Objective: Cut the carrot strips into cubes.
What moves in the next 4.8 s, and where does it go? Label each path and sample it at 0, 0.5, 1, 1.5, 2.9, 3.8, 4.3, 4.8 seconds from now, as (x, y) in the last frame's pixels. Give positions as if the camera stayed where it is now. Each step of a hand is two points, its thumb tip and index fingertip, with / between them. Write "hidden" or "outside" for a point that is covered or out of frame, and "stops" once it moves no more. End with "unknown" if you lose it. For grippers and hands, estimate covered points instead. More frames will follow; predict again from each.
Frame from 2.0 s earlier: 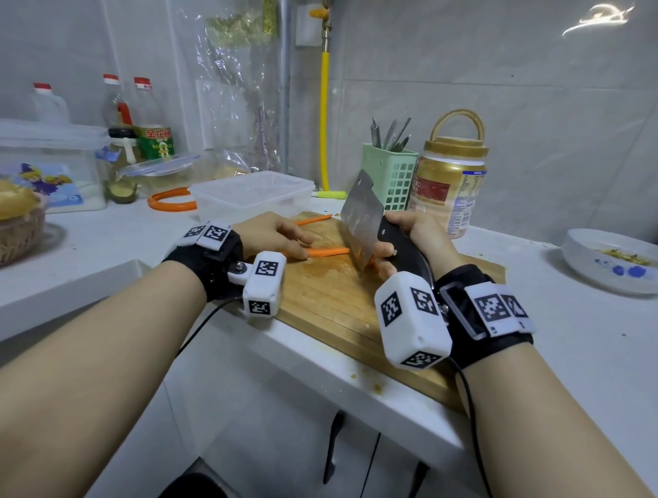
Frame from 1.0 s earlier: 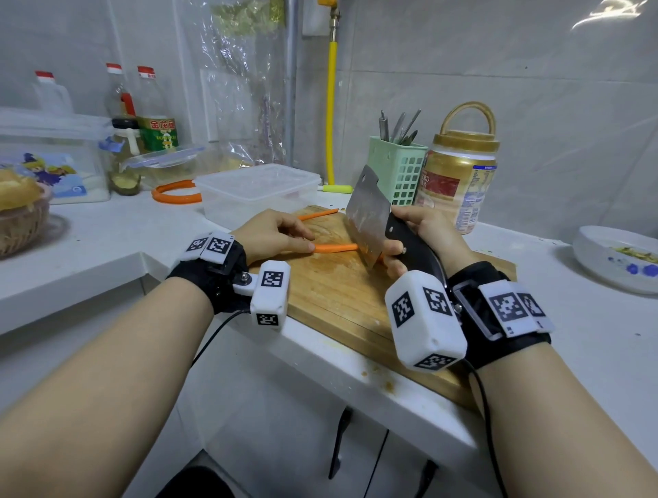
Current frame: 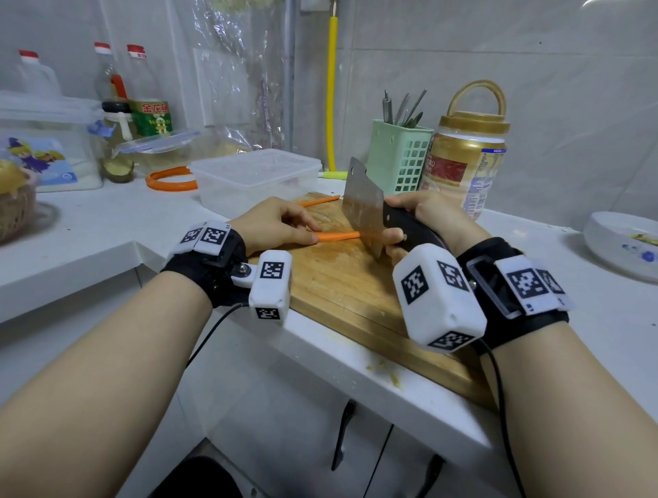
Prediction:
steel cleaver with black handle: (366, 206) (375, 202) (365, 202) (357, 201) (336, 203) (328, 197) (314, 194) (321, 196)
orange carrot strip: (329, 236) (320, 232) (313, 232) (324, 241) (328, 243) (328, 242) (325, 244) (332, 241)
left hand: (316, 242)/(320, 234) (306, 234)/(309, 227) (310, 232)/(299, 236) (311, 239)/(317, 246) (322, 239)/(324, 242) (321, 239)/(322, 241) stops
right hand: (382, 202)/(379, 211) (392, 200)/(391, 211) (385, 202)/(385, 219) (380, 201)/(380, 219) (361, 197)/(359, 216) (351, 190)/(350, 205) (330, 197)/(320, 204) (338, 199)/(324, 212)

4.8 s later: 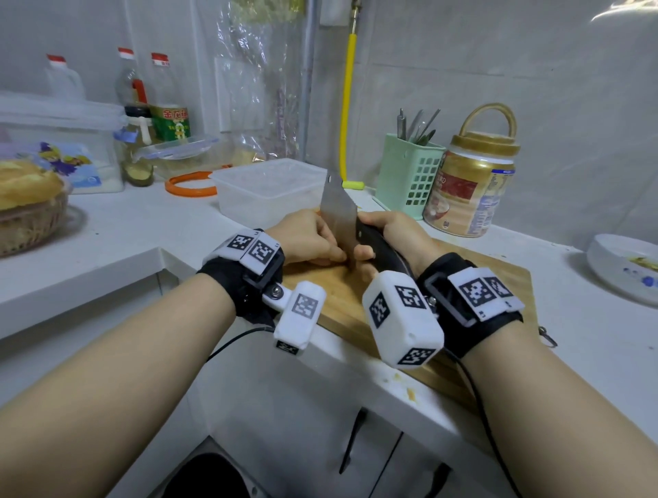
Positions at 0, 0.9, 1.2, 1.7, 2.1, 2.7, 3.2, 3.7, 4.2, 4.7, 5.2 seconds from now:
steel cleaver with black handle: (341, 215) (397, 210) (400, 213) (404, 211) (402, 215) (393, 218) (384, 226) (388, 226) (392, 223) (394, 217) (388, 220)
orange carrot strip: (347, 255) (360, 251) (359, 251) (361, 252) (361, 255) (354, 255) (353, 255) (354, 254) (358, 243) (358, 253) (358, 254)
left hand: (344, 258)/(336, 253) (362, 252)/(342, 248) (341, 253)/(338, 247) (379, 242)/(352, 237) (354, 258)/(351, 253) (341, 261)/(341, 257) (343, 257)/(342, 255) (346, 253)/(341, 255) (346, 239)/(345, 241) (348, 252)/(350, 250) (350, 252)/(350, 251)
right hand: (357, 219)/(344, 230) (417, 210)/(410, 228) (419, 211)/(413, 228) (420, 211)/(409, 227) (417, 213)/(408, 228) (414, 220)/(410, 235) (403, 226)/(403, 238) (408, 223)/(404, 236) (413, 219)/(410, 234) (417, 215)/(410, 230) (410, 218)/(405, 235)

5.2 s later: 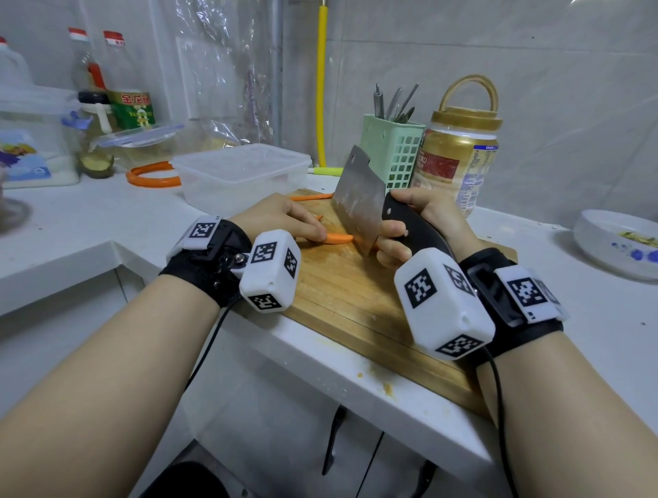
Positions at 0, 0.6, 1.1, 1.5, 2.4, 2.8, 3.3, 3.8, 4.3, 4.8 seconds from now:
steel cleaver with black handle: (362, 198) (350, 201) (357, 201) (361, 196) (357, 199) (356, 197) (353, 200) (345, 200) (350, 196) (349, 186)
orange carrot strip: (333, 238) (332, 238) (332, 235) (333, 236) (333, 240) (334, 240) (333, 240) (332, 239) (327, 234) (323, 228)
left hand: (325, 237)/(324, 235) (322, 236)/(323, 235) (325, 230)/(323, 233) (326, 233)/(325, 234) (325, 237)/(327, 236) (324, 237)/(326, 236) (323, 236)/(326, 235) (324, 233)/(323, 234) (319, 227)/(316, 231) (314, 229)/(314, 223)
right hand: (386, 195)/(380, 214) (367, 197)/(369, 210) (369, 197)/(369, 215) (379, 193)/(380, 214) (379, 192)/(379, 214) (379, 192)/(377, 214) (372, 195)/(368, 217) (357, 200)/(360, 219) (368, 195)/(370, 216) (370, 189)/(370, 213)

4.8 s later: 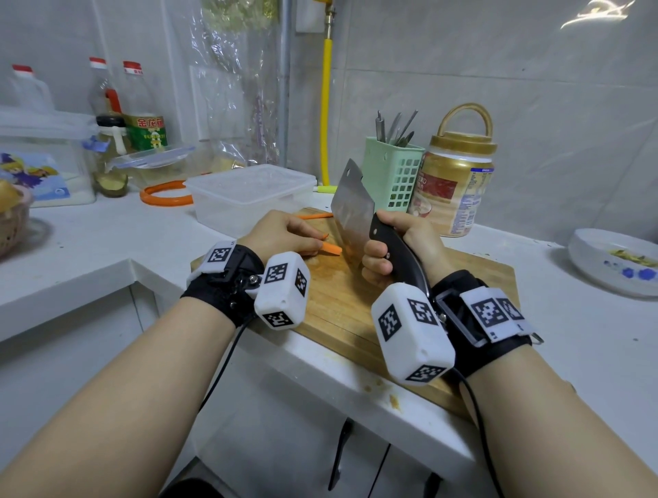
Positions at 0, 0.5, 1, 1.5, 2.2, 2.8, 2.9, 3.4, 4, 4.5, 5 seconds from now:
steel cleaver with black handle: (355, 211) (352, 216) (349, 225) (356, 226) (356, 216) (351, 224) (350, 225) (365, 223) (354, 221) (348, 223) (354, 225)
left hand: (321, 248)/(321, 242) (326, 251)/(326, 245) (321, 252)/(323, 248) (326, 255)/(328, 249) (326, 259)/(327, 251) (328, 259)/(333, 251) stops
right hand: (374, 213)/(375, 236) (370, 217)/(370, 238) (363, 222)/(364, 241) (372, 221)/(375, 241) (376, 216)/(377, 238) (369, 220)/(371, 242) (368, 222)/(370, 242) (387, 214)/(389, 236) (377, 216)/(381, 240) (363, 222)/(362, 244) (371, 219)/(373, 239)

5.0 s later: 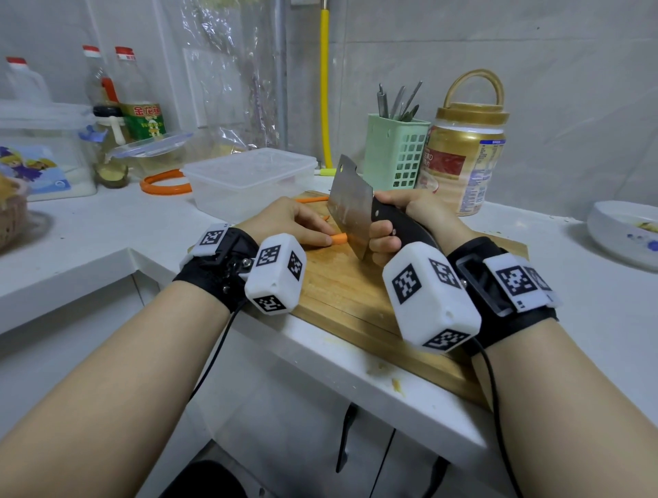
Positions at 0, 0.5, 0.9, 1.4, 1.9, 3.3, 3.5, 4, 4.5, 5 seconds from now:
orange carrot strip: (337, 238) (338, 237) (337, 238) (337, 238) (350, 243) stops
left hand: (331, 241)/(335, 233) (331, 243)/(333, 236) (331, 241)/(333, 236) (331, 244)/(336, 234) (349, 246)/(352, 236) stops
right hand: (371, 196)/(373, 216) (383, 186)/(388, 214) (373, 192)/(377, 219) (355, 198)/(356, 219) (370, 193)/(379, 214) (377, 194)/(387, 217) (376, 197)/(393, 220) (376, 200)/(389, 221) (377, 193)/(386, 218) (368, 201)/(373, 224)

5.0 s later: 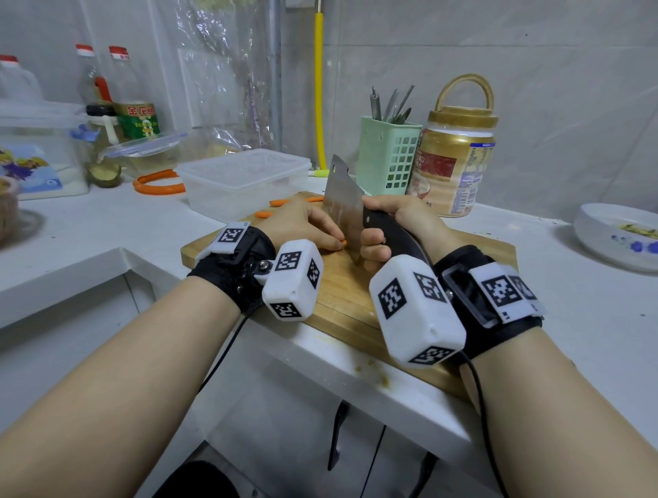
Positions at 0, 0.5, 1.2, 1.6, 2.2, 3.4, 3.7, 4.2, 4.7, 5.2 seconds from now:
steel cleaver with black handle: (344, 206) (357, 203) (360, 205) (370, 203) (367, 189) (363, 196) (353, 195) (349, 201) (360, 195) (351, 200)
orange carrot strip: (264, 214) (264, 214) (264, 214) (304, 219) (334, 237) stops
left hand: (341, 246)/(342, 240) (346, 248)/(344, 239) (283, 208)/(296, 197) (288, 220)/(291, 215) (324, 241)/(328, 234) (327, 240)/(330, 234) stops
right hand: (359, 202)/(364, 224) (370, 197)/(376, 218) (374, 200)/(378, 218) (379, 198)/(386, 215) (382, 186)/(389, 210) (380, 190)/(386, 210) (372, 194)/(375, 216) (355, 199)/(362, 214) (377, 192)/(381, 213) (365, 198)/(366, 219)

